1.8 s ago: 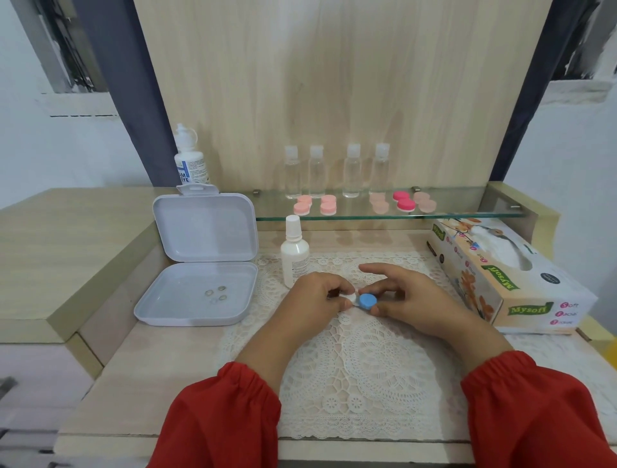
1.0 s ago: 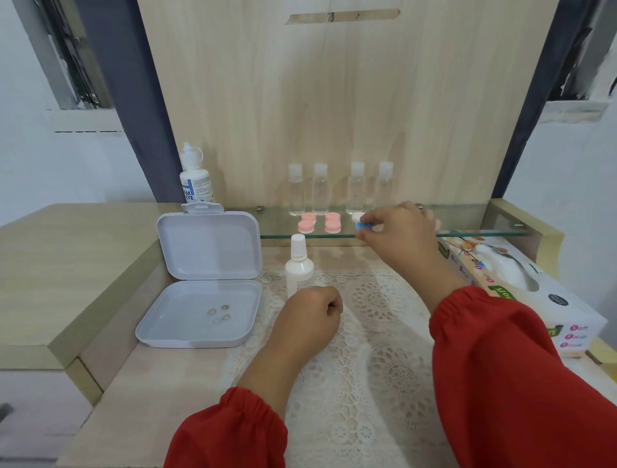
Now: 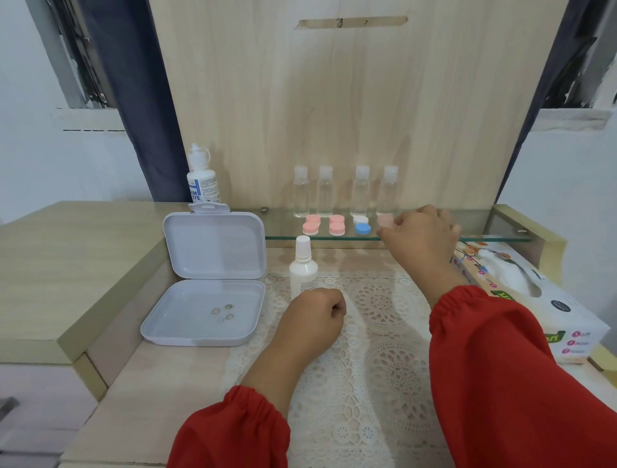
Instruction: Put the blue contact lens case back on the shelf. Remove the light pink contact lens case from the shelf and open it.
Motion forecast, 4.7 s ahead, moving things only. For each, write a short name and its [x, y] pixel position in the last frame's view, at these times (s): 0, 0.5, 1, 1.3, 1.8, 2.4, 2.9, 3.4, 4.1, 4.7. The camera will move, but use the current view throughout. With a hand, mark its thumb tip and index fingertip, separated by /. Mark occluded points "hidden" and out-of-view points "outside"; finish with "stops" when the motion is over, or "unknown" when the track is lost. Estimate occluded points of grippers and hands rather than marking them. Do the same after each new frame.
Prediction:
light pink contact lens case (clear base): [386, 225] [397, 257] [370, 323] stops
light pink lens case cap: [385, 219] [391, 251] [360, 319] stops
light pink lens case cap: hidden [402, 260] [380, 320] stops
left hand: [328, 306]/[344, 313] [329, 305]/[344, 312] [364, 317]/[368, 295] [364, 318]/[367, 305] [353, 319]/[372, 309] [366, 320]/[366, 309] [372, 322]/[363, 309] [365, 320]/[371, 305] [369, 322]/[367, 298] [367, 325]/[360, 314]
right hand: [387, 223]/[398, 220] [392, 258]/[398, 253] [376, 330]/[368, 313] [367, 329]/[367, 314] stops

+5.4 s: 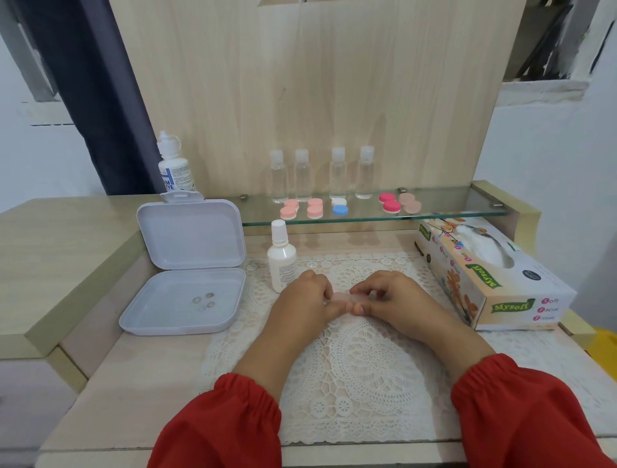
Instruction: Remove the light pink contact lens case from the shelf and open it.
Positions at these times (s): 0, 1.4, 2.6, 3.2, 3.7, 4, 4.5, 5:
light pink lens case cap: [340, 298] [340, 299] [335, 285] [336, 280] stops
left hand: [351, 299]/[333, 293] [350, 303]/[339, 294] [322, 285]/[330, 273] [351, 305]/[340, 295] stops

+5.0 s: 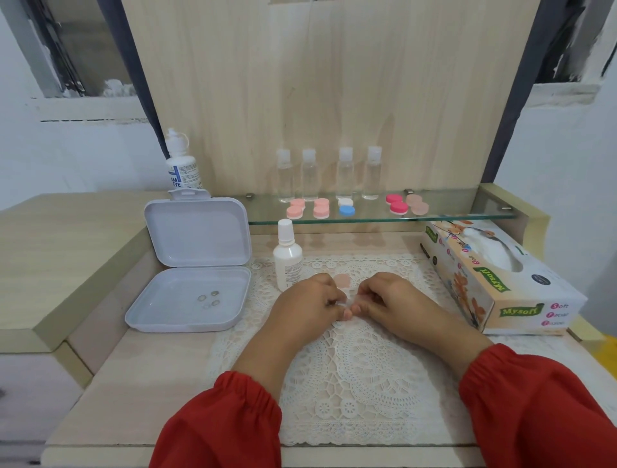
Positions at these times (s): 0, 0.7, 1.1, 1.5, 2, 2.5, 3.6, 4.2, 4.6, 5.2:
light pink contact lens case (clear base): [351, 302] [349, 305] [351, 303] [351, 303] [351, 303] [351, 303] [351, 302] [350, 303] [350, 302] [340, 294]
light pink lens case cap: [362, 300] [358, 303] [362, 300] [363, 300] [364, 300] [363, 300] [364, 298] [376, 279] [364, 281] [364, 280]
left hand: [354, 307]/[349, 298] [353, 308]/[349, 296] [352, 308]/[348, 296] [349, 306]/[348, 296] [352, 307]/[349, 298] [353, 308]/[348, 296] [353, 307]/[348, 296] [353, 308]/[341, 298] [352, 308]/[344, 292] [334, 297]/[327, 290]
right hand: [350, 303]/[358, 298] [353, 308]/[346, 297] [356, 305]/[356, 277] [348, 310]/[356, 272] [355, 301]/[360, 271] [356, 308]/[356, 273] [354, 308]/[355, 274] [374, 281]/[374, 265] [368, 282]/[365, 278] [379, 274]/[369, 272]

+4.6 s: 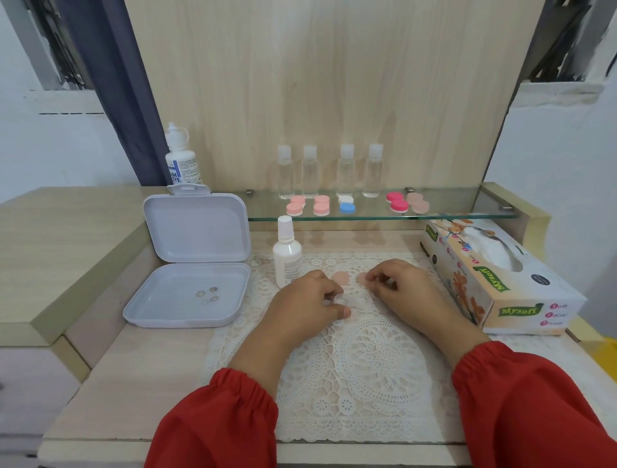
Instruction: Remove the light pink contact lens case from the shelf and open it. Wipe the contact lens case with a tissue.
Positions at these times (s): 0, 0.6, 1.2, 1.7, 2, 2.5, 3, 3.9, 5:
light pink contact lens case (clear base): [349, 300] [339, 292] [220, 272] [213, 266] [316, 273] [341, 296] [341, 292] [338, 296] [335, 297]
white tissue: [492, 248] [492, 248] [492, 248] [492, 248] [492, 248] [492, 248] [457, 245] [389, 240] [363, 282]
left hand: [351, 306]/[343, 290] [333, 295]/[326, 288] [211, 276]/[211, 256] [207, 272]/[200, 254] [317, 274]/[313, 255] [343, 301]/[335, 286] [339, 289]/[334, 274] [341, 305]/[333, 280] [331, 303]/[336, 282]
right hand: [367, 280]/[365, 276] [379, 272]/[368, 270] [374, 279]/[364, 278] [374, 278]/[363, 279] [376, 276]/[366, 276] [380, 272]/[369, 272] [452, 227]/[444, 220] [409, 229]/[404, 225] [366, 275]/[362, 260]

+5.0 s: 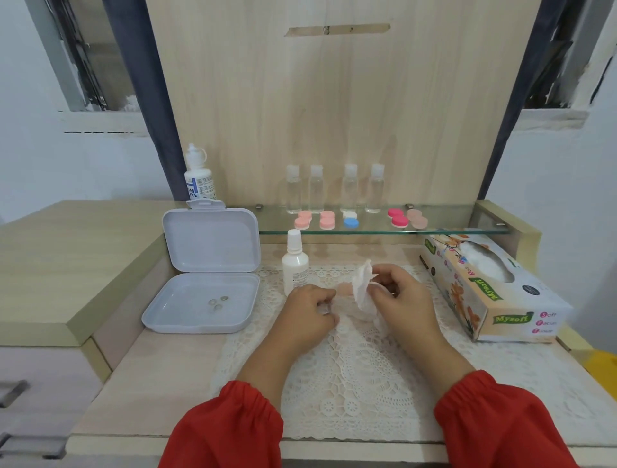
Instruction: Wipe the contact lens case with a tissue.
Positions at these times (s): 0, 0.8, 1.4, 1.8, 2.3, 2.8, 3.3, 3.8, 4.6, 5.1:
light pink contact lens case (clear base): [339, 307] [347, 313] [345, 310] [351, 310] stops
white tissue: [366, 291] [333, 294] [325, 294] [343, 305] [345, 305] [340, 294] [347, 306] [348, 305] [351, 297] [352, 292]
left hand: [336, 312]/[340, 292] [311, 290]/[325, 279] [328, 296]/[336, 286] [334, 306]/[342, 303] [349, 309]/[346, 301] [335, 297]/[340, 290] [341, 299]/[345, 298] [345, 299]/[343, 298] [335, 321]/[344, 318] [344, 293]/[351, 287]
right hand: [369, 286]/[365, 271] [347, 316]/[349, 300] [346, 316]/[346, 301] [347, 314]/[348, 302] [351, 314]/[349, 305] [345, 317]/[349, 306] [346, 316]/[349, 304] [345, 314]/[349, 304] [348, 314]/[351, 311] [345, 317]/[347, 300]

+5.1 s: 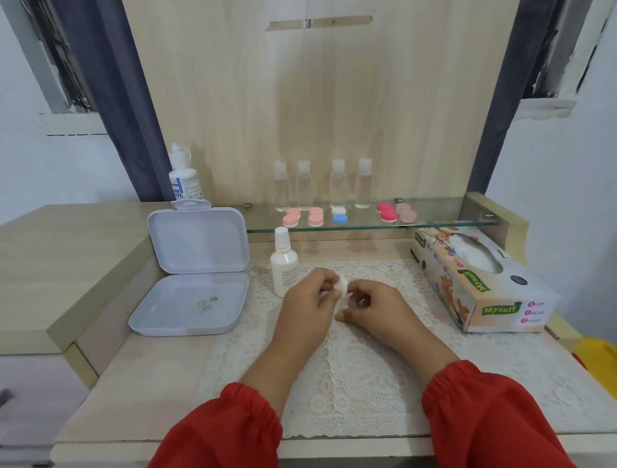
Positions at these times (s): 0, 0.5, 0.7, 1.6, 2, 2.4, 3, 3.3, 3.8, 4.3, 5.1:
light pink contact lens case (clear base): [340, 308] hidden hidden [339, 301] [347, 304] [347, 302] [346, 300] [344, 299] [342, 294] [348, 295] [342, 298]
white tissue: [340, 288] [359, 302] [350, 293] [327, 276] [343, 293] [337, 295] [337, 301] [335, 300] [321, 276] [322, 300] [320, 312]
left hand: [333, 289]/[340, 283] [346, 307]/[359, 285] [335, 289]/[348, 279] [313, 282]/[327, 272] [333, 288]/[341, 286] [330, 300]/[336, 284] [339, 302]/[343, 290] [336, 295]/[338, 293] [295, 273]/[316, 266] [339, 292]/[351, 281] [335, 294]/[332, 292]
right hand: [335, 313]/[336, 296] [350, 311]/[349, 280] [344, 315]/[349, 279] [340, 317]/[343, 285] [339, 311]/[339, 303] [344, 308]/[346, 289] [339, 309]/[337, 299] [337, 309]/[333, 296] [341, 303]/[342, 285] [344, 305]/[341, 288] [339, 308]/[337, 286]

